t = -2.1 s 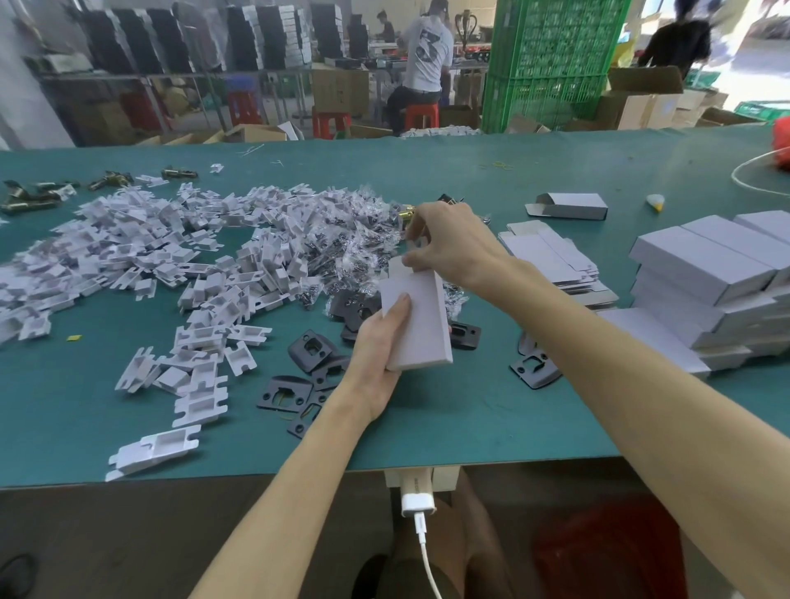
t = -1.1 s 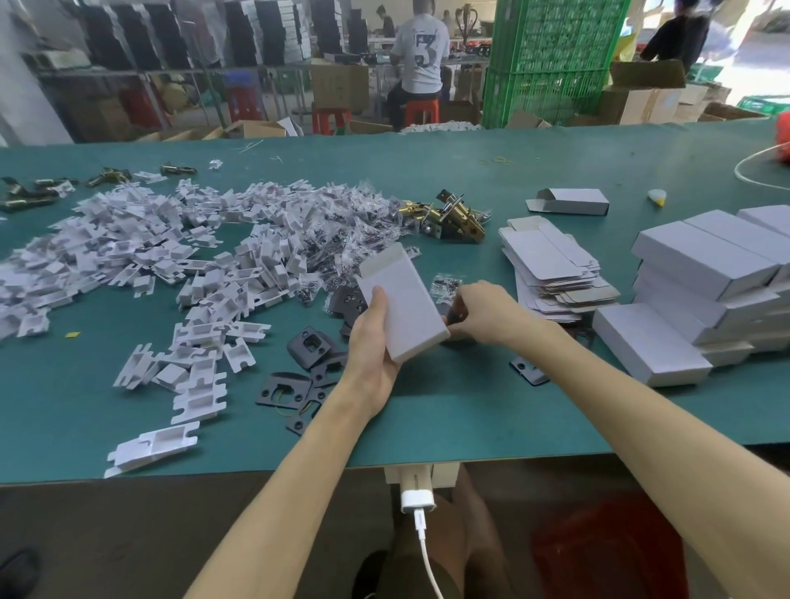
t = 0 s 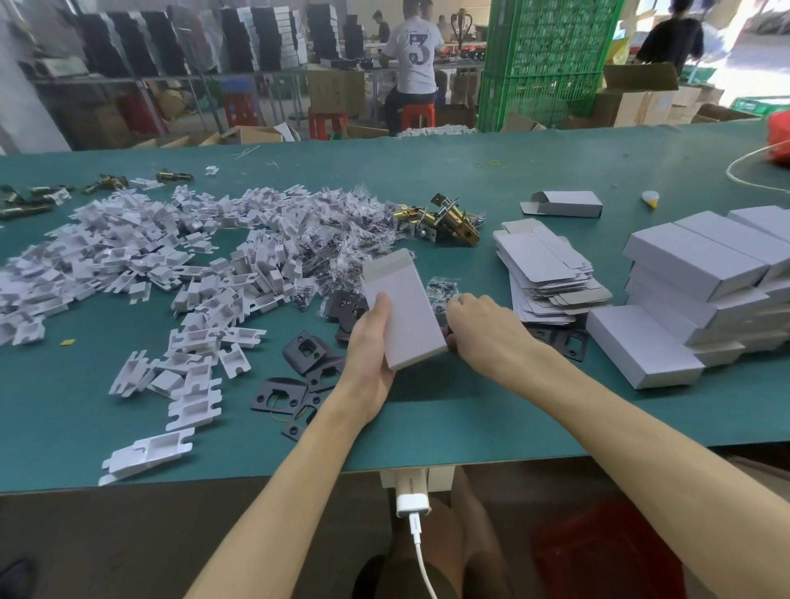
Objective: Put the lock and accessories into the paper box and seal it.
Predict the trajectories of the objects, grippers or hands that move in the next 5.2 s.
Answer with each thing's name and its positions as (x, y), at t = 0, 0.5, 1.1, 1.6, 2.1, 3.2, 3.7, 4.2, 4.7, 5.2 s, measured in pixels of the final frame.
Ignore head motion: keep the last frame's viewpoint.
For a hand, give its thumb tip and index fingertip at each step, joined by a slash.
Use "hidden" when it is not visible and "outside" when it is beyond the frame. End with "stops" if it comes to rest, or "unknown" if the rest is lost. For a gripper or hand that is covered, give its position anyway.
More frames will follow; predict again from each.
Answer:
white paper box: (405, 311) (405, 312) (419, 316) (434, 329) (436, 332) (432, 323) (401, 305) (406, 307) (421, 317) (428, 325)
black strike plate: (451, 333) (465, 313) (468, 283) (428, 262) hidden hidden hidden hidden hidden hidden
small bag of screws: hidden hidden hidden hidden hidden hidden hidden (438, 280) (446, 226) (416, 265)
left hand: (384, 295)/(405, 299) (388, 297)/(404, 301) (414, 309)/(413, 307) (433, 317)/(430, 309) (435, 317)/(433, 313) (432, 315)/(424, 310) (384, 294)/(395, 293) (396, 298)/(405, 295) (418, 309)/(414, 303) (429, 311)/(423, 309)
right hand: (464, 330)/(461, 320) (485, 298)/(483, 305) (486, 269)/(473, 250) (440, 245)/(425, 237) (431, 288)/(413, 281) (420, 206)/(413, 207) unknown

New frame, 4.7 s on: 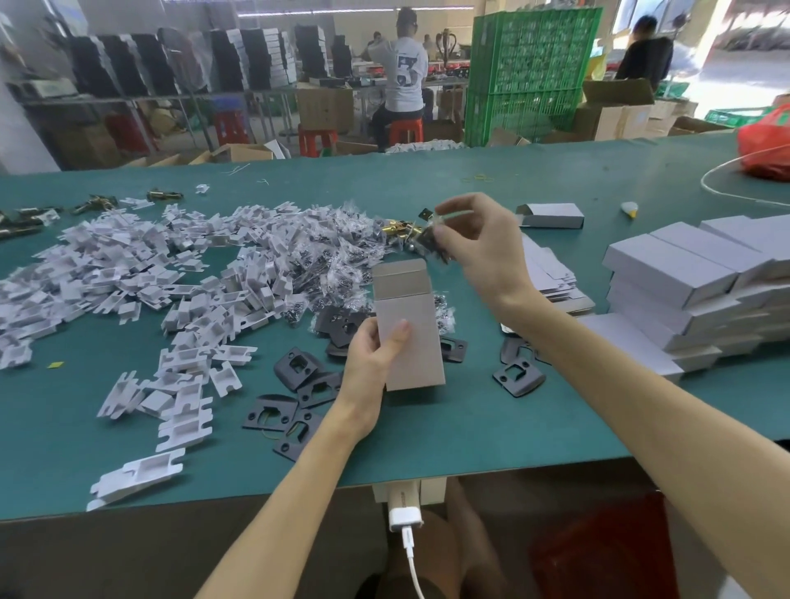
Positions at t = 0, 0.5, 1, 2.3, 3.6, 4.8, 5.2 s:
white paper box: (410, 331) (417, 339) (416, 340) (410, 338) (396, 338) (439, 342) (434, 342)
small bag of screws: (431, 242) (402, 280) hidden hidden hidden hidden hidden
left hand: (406, 323)/(402, 317) (416, 325)/(411, 322) (419, 325)/(410, 325) (403, 323)/(383, 288) (365, 316)/(338, 288) (403, 324)/(411, 318) (394, 325)/(411, 319)
right hand: (437, 227)/(441, 212) (416, 265)/(403, 244) (408, 279)/(404, 279) (423, 322)/(427, 287) (409, 347)/(409, 321) (463, 316)/(452, 318) (462, 318)/(449, 318)

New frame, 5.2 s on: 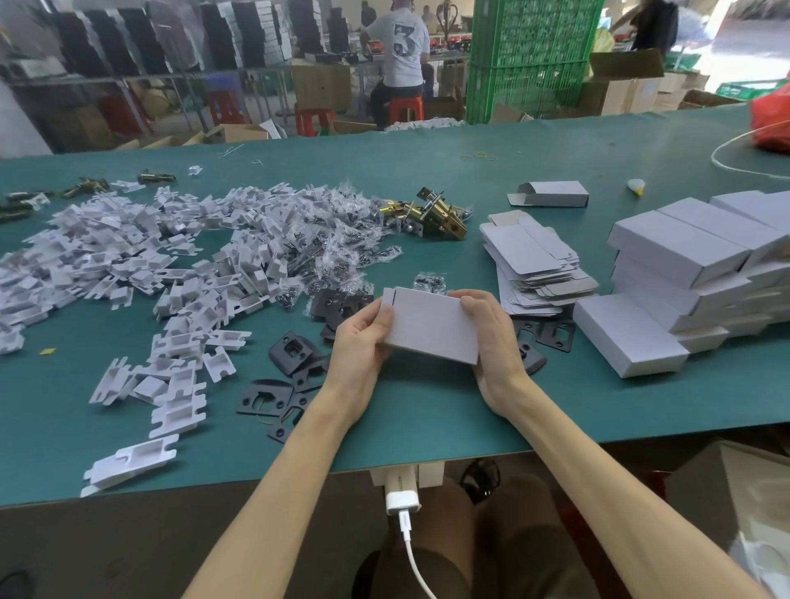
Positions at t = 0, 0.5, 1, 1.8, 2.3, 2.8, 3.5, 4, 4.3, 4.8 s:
white paper box: (432, 325) (428, 326) (428, 328) (435, 327) (437, 324) (437, 325) (431, 327) (431, 329) (532, 288) (634, 302)
left hand: (391, 307)/(408, 302) (389, 305)/(398, 290) (385, 304)/(396, 286) (392, 305)/(395, 289) (398, 303)/(398, 280) (411, 317)/(395, 284) (396, 315)/(389, 296) (401, 313)/(414, 305) (401, 307)/(422, 307) (404, 311)/(430, 314)
right hand: (461, 300)/(448, 301) (460, 304)/(445, 303) (460, 310)/(443, 307) (464, 308)/(447, 306) (466, 306)/(450, 304) (464, 303)/(452, 307) (452, 299)/(452, 301) (407, 351)/(415, 288) (505, 298)/(528, 265) (601, 317)/(604, 275)

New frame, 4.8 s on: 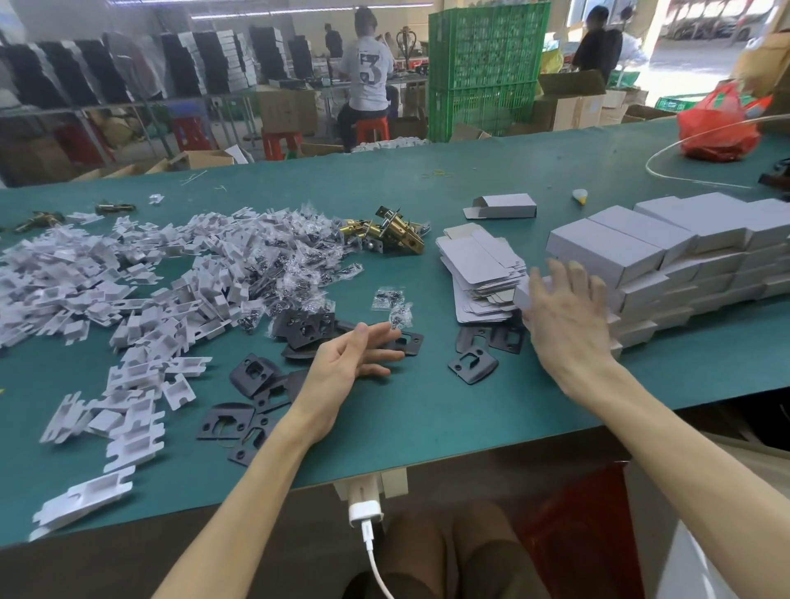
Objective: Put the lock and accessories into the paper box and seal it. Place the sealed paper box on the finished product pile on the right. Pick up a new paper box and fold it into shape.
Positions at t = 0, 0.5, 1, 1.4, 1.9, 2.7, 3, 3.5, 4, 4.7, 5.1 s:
white paper box: (562, 303) (583, 309) (567, 307) stops
white paper box: (474, 258) (474, 258) (469, 254) (446, 247) (350, 315) (337, 312) (348, 332) (363, 341) (360, 332) (360, 336) (362, 338)
left hand: (360, 325)/(387, 326) (364, 329)/(391, 335) (359, 324)/(389, 334) (359, 324)/(386, 331) (337, 305)/(354, 295) (336, 305)/(349, 300) (340, 319)/(345, 310) (346, 327)/(365, 324) (345, 307)/(356, 308) (346, 310)/(315, 271) (345, 311)/(344, 305)
right hand: (546, 319)/(545, 280) (542, 312)/(525, 288) (472, 289)/(481, 279) (478, 256)/(475, 268) (408, 343)/(398, 326) (390, 338)/(379, 331) (393, 328)/(380, 339) (406, 337)/(391, 347) (399, 327)/(378, 326) (378, 347)/(369, 332) (380, 345)/(370, 335)

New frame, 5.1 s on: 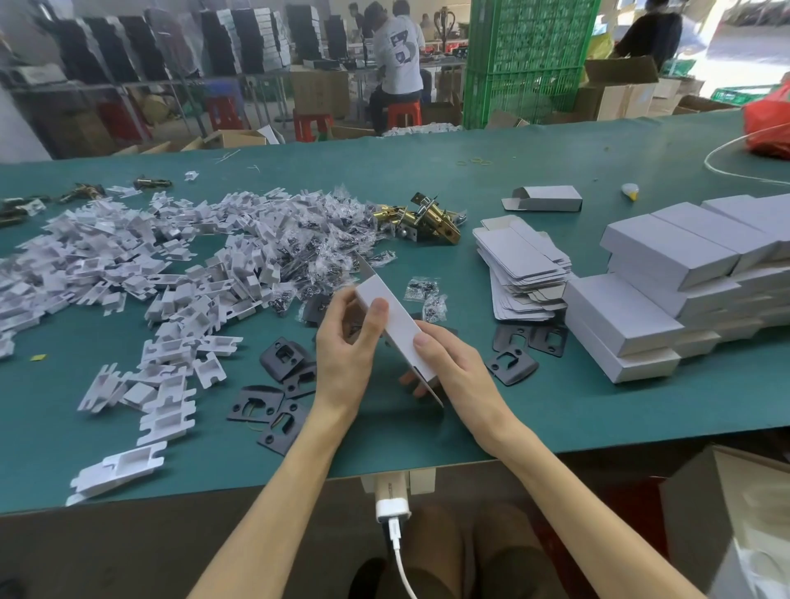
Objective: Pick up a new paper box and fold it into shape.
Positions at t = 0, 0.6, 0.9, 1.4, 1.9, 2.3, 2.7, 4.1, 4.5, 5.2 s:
white paper box: (397, 330) (386, 337) (383, 348) (421, 327) (417, 342) (409, 328) (416, 326) (430, 325) stops
left hand: (383, 300)/(380, 294) (334, 292)/(353, 302) (329, 312)/(329, 269) (363, 295)/(377, 284) (348, 288)/(374, 280) (344, 293)/(362, 292) (354, 297)/(367, 289) (360, 301)/(368, 281) (380, 305)/(368, 279) (380, 312)/(368, 285)
right hand: (416, 338)/(405, 327) (403, 354)/(406, 314) (400, 360)/(400, 324) (447, 324)/(422, 346) (448, 314)/(404, 332) (477, 304)/(407, 320) (442, 329)/(435, 321) (457, 319)/(438, 315) (460, 318)/(449, 313) (449, 321)/(433, 317)

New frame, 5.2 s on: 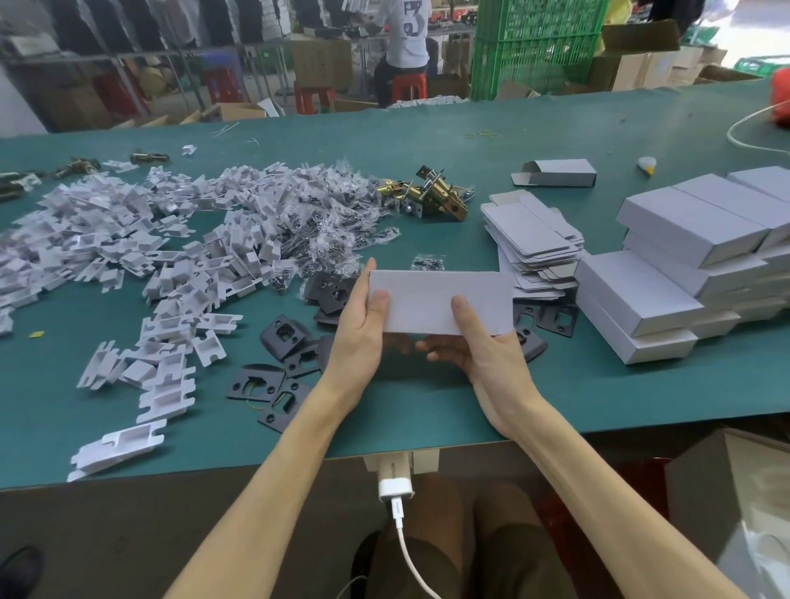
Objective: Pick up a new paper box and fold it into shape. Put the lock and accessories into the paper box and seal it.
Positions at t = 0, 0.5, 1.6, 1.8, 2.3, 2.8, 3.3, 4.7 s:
white paper box: (439, 303) (446, 304) (424, 289) (418, 293) (365, 242) (367, 249) (372, 259) (394, 262)
left hand: (383, 290)/(371, 262) (399, 297)/(425, 305) (445, 347)/(449, 309) (430, 322)/(431, 301) (368, 242)/(388, 243) (368, 247)/(389, 244) (373, 254)/(392, 257) (394, 259)/(402, 264)
right hand: (455, 299)/(438, 295) (413, 341)/(435, 288) (433, 319)/(438, 283) (439, 313)/(437, 288) (439, 318)/(430, 312) (432, 321)/(428, 309) (437, 273)/(440, 252) (446, 218)/(457, 194)

